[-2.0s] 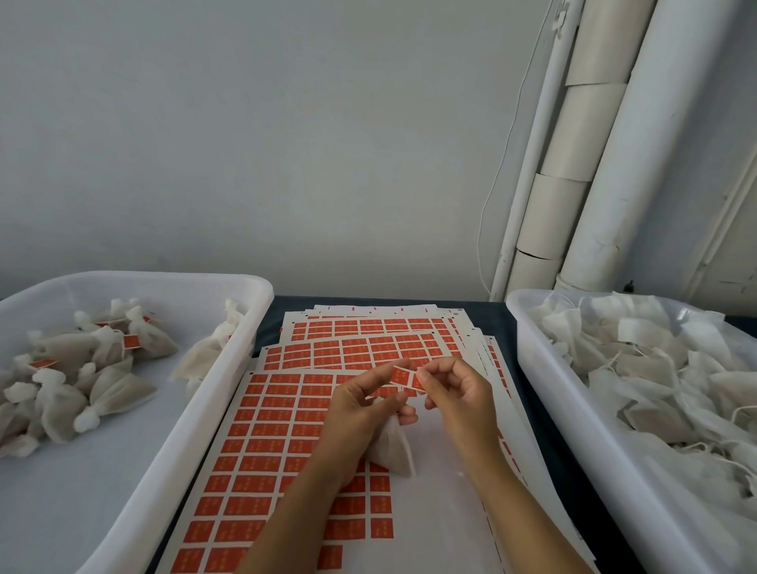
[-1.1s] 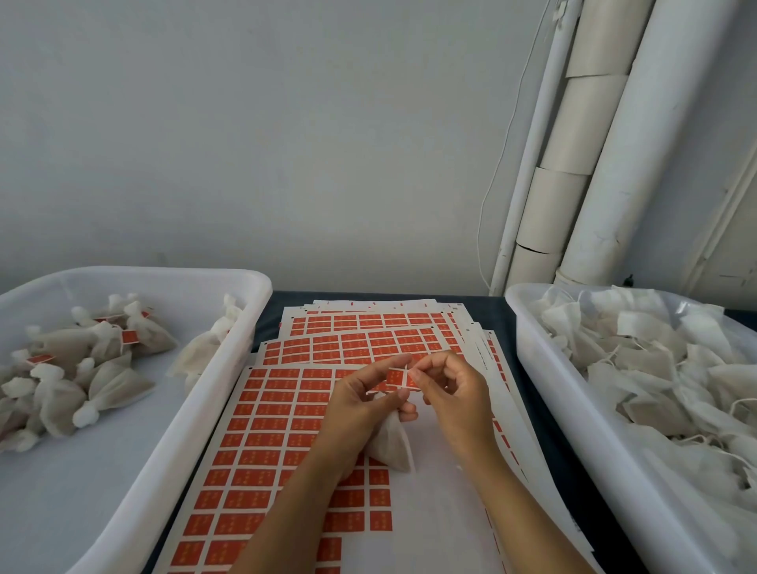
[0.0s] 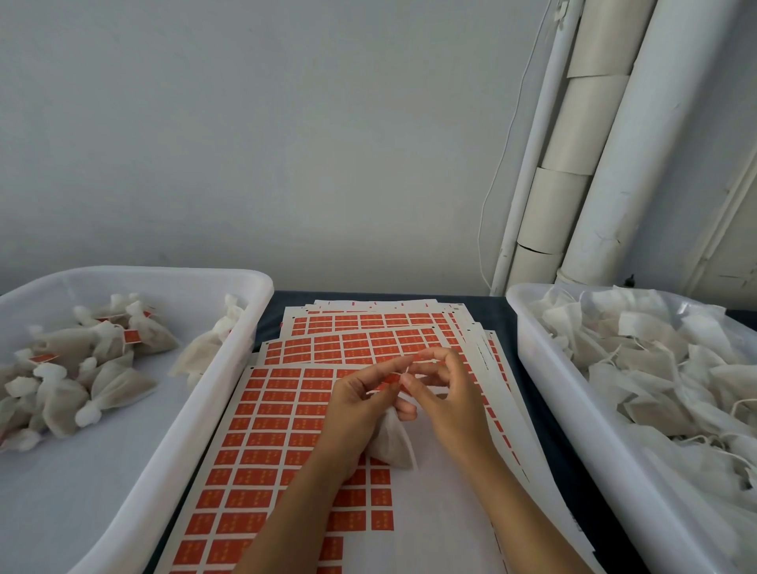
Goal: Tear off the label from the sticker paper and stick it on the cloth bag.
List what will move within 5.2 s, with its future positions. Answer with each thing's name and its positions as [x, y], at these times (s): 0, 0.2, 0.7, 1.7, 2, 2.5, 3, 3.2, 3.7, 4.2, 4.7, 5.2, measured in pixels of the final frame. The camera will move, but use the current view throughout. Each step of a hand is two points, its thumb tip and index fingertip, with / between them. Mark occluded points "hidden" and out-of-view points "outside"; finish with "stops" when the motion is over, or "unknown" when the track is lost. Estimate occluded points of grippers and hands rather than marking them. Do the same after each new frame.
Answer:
red sticker label: [394, 379] [396, 378] [399, 380] [404, 375] [397, 375] [403, 370] [416, 376] [412, 375] [418, 381] [416, 382] [416, 383] [410, 388]
left hand: [403, 380]/[414, 358] [404, 382]/[415, 357] [413, 380]/[405, 367] [405, 372]/[410, 374] [382, 357]/[401, 353] [395, 370]/[418, 399] [409, 369]/[422, 387] [406, 368]/[413, 385] [414, 373]/[416, 391] [409, 374]/[422, 400] [417, 391]/[421, 404] [413, 393]/[424, 407]
right hand: [400, 370]/[417, 350] [400, 372]/[404, 363] [405, 375]/[408, 374] [398, 379]/[402, 369] [396, 378]/[402, 374] [406, 365]/[404, 361] [410, 368]/[400, 349] [413, 368]/[417, 337] [428, 372]/[422, 363] [423, 386]/[421, 382] [420, 379]/[417, 378] [411, 382]/[412, 381]

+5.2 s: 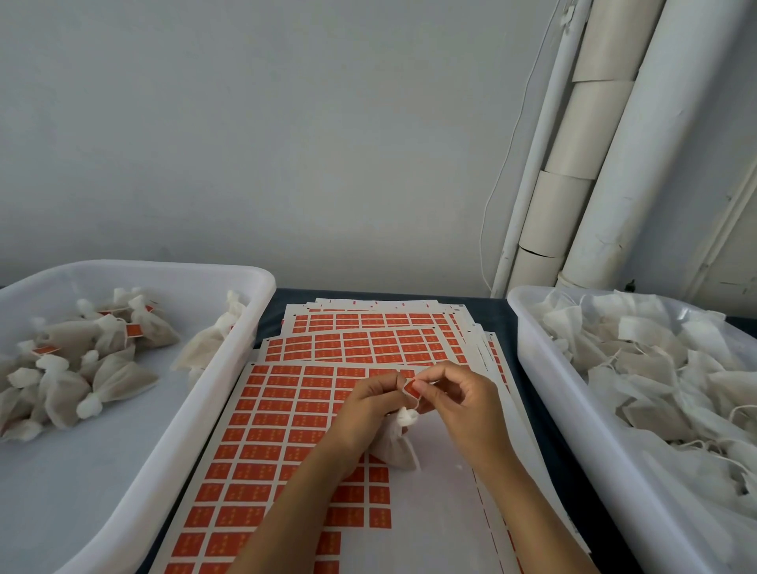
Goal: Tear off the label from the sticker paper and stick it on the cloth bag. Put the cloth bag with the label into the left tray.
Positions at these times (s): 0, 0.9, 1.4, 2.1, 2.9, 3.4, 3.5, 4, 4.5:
small white cloth bag: [394, 443] [394, 442] [399, 444] [399, 446] [388, 427] [359, 355] [331, 318] [202, 303] [208, 336]
left hand: [413, 392]/[424, 406] [411, 390]/[422, 402] [415, 382]/[428, 396] [407, 368]/[424, 395] [377, 391]/[369, 387] [371, 373]/[359, 346] [343, 333]/[329, 320] [214, 320]/[178, 307] [357, 313]/[348, 292]
right hand: [411, 381]/[412, 380] [410, 382]/[413, 373] [415, 370]/[420, 371] [413, 373]/[405, 395] [389, 444]/[393, 424] [365, 360]/[374, 348] [345, 319]/[356, 316] [253, 310]/[238, 300] [408, 281]/[390, 279]

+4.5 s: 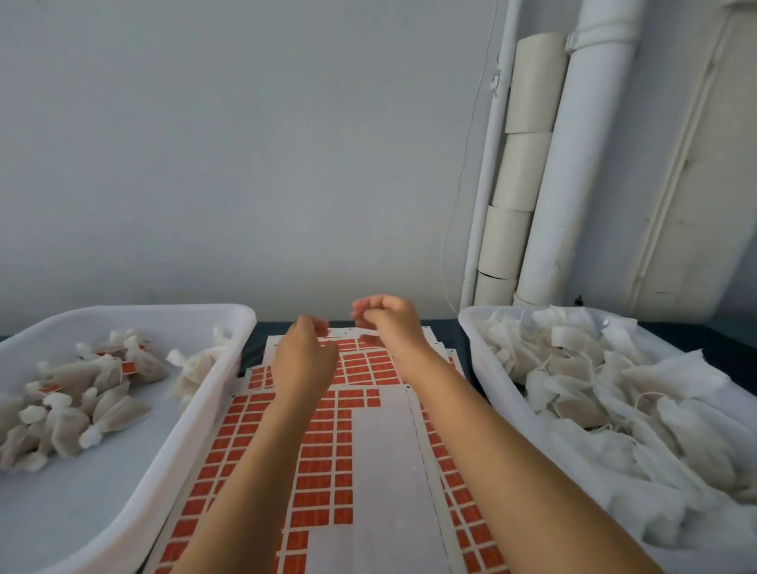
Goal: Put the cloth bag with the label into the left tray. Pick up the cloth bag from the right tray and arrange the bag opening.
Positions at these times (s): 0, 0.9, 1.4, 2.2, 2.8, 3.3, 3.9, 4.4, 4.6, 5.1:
small white cloth bag: hidden [512, 333] [406, 319] [367, 410] [362, 408] [365, 411] [355, 418] [363, 410] [364, 417] [363, 420]
left hand: [330, 339]/[322, 322] [452, 347]/[461, 331] [407, 309]/[395, 296] [376, 382]/[371, 391] [379, 387]/[350, 358] [373, 381]/[381, 398] [362, 374]/[366, 397] [354, 370]/[378, 368] [361, 378]/[381, 385] [362, 385]/[361, 384]
right hand: [370, 310]/[354, 309] [522, 330]/[518, 325] [420, 284]/[416, 287] [371, 379]/[376, 377] [389, 379]/[382, 389] [376, 396]/[377, 402] [402, 382]/[404, 396] [376, 395]/[376, 397] [370, 399]/[367, 391] [370, 399]/[372, 396]

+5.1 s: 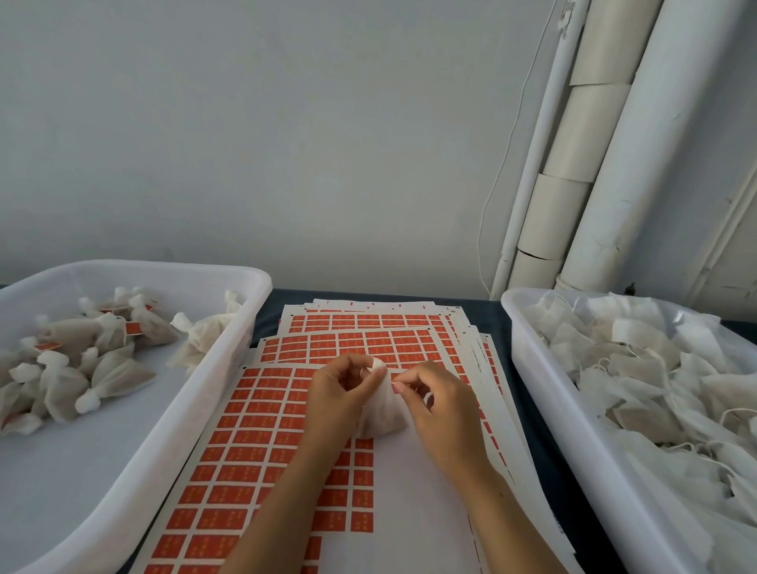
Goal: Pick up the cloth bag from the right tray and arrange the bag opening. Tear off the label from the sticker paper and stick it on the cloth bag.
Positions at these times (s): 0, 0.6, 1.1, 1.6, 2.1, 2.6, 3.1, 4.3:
small white cloth bag: [382, 408] [398, 418] [396, 416] [395, 417] [391, 425] [401, 415] [392, 413] [363, 407]
left hand: [382, 368]/[381, 366] [410, 386]/[398, 358] [402, 380]/[389, 357] [391, 382]/[398, 376] [389, 383]/[390, 381] [421, 403]/[409, 387] [405, 383]/[407, 385] [359, 363]/[364, 383]
right hand: [391, 385]/[393, 382] [394, 376]/[404, 376] [403, 370]/[405, 358] [397, 375]/[393, 373] [394, 387]/[394, 383] [408, 376]/[408, 375] [398, 388]/[405, 380] [398, 388]/[397, 371]

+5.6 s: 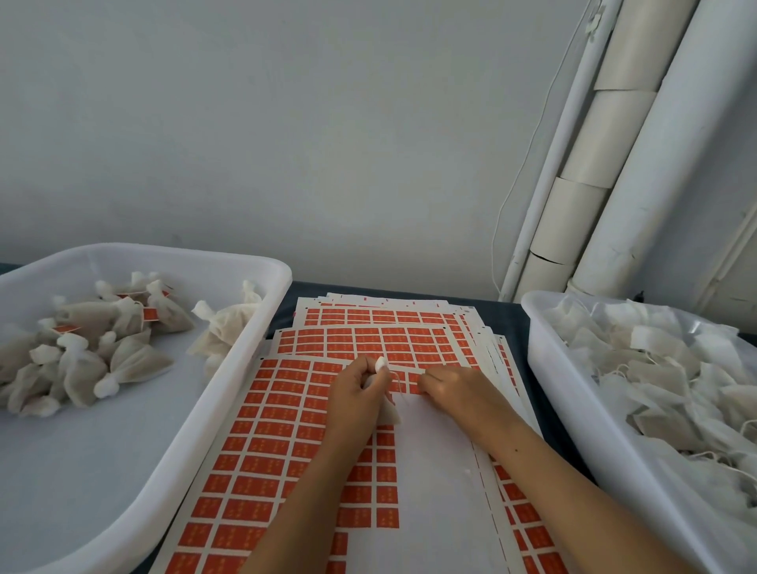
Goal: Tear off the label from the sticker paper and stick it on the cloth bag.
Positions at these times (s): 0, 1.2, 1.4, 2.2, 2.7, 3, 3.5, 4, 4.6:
small white cloth bag: [387, 405] [388, 404] [385, 403] [377, 406] [386, 416] [392, 416] [400, 435] [406, 440] [411, 455]
red sticker label: hidden hidden [415, 379] [426, 348] [458, 343] [467, 330] [464, 327] [448, 327] [455, 319]
left hand: [383, 359]/[389, 376] [382, 359]/[390, 374] [377, 358]/[385, 372] [377, 354]/[387, 368] [395, 367]/[394, 365] [404, 367]/[408, 369] [418, 378]/[426, 379] [429, 378]/[434, 377] [448, 404]/[459, 394]
right hand: [421, 400]/[410, 371] [423, 397]/[420, 378] [407, 380]/[409, 366] [436, 338]/[444, 328] [467, 345]/[470, 343] [436, 352]/[467, 329] [439, 357]/[470, 327] [438, 363]/[448, 327] [446, 359]/[456, 326]

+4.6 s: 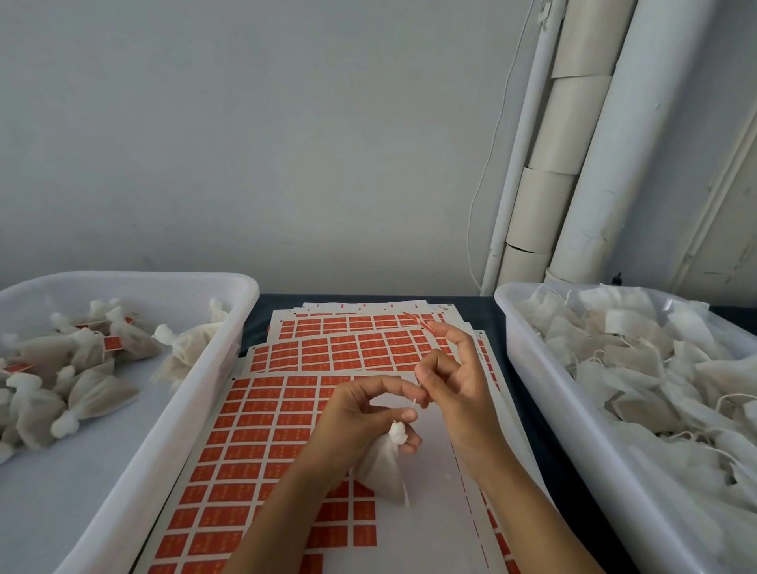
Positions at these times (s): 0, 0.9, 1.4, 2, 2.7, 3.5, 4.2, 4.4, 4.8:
small white cloth bag: [383, 466] [383, 456] [386, 457] [385, 458] [389, 460] [376, 444] [377, 449] stops
red sticker label: [421, 321] [401, 375] [401, 385] [400, 385] [398, 387] [398, 378] [403, 384] [407, 387] [407, 390]
left hand: [419, 410]/[429, 398] [411, 404]/[410, 360] [414, 407]/[413, 364] [415, 407]/[414, 363] [418, 404]/[411, 351] [393, 377]/[406, 398] [397, 387]/[404, 400] [402, 392]/[407, 404] [403, 394]/[408, 404]
right hand: [414, 363]/[424, 328] [406, 371]/[409, 371] [409, 370]/[415, 370] [405, 372]/[420, 357] [402, 377]/[405, 371] [395, 380]/[402, 335] [410, 379]/[410, 378] stops

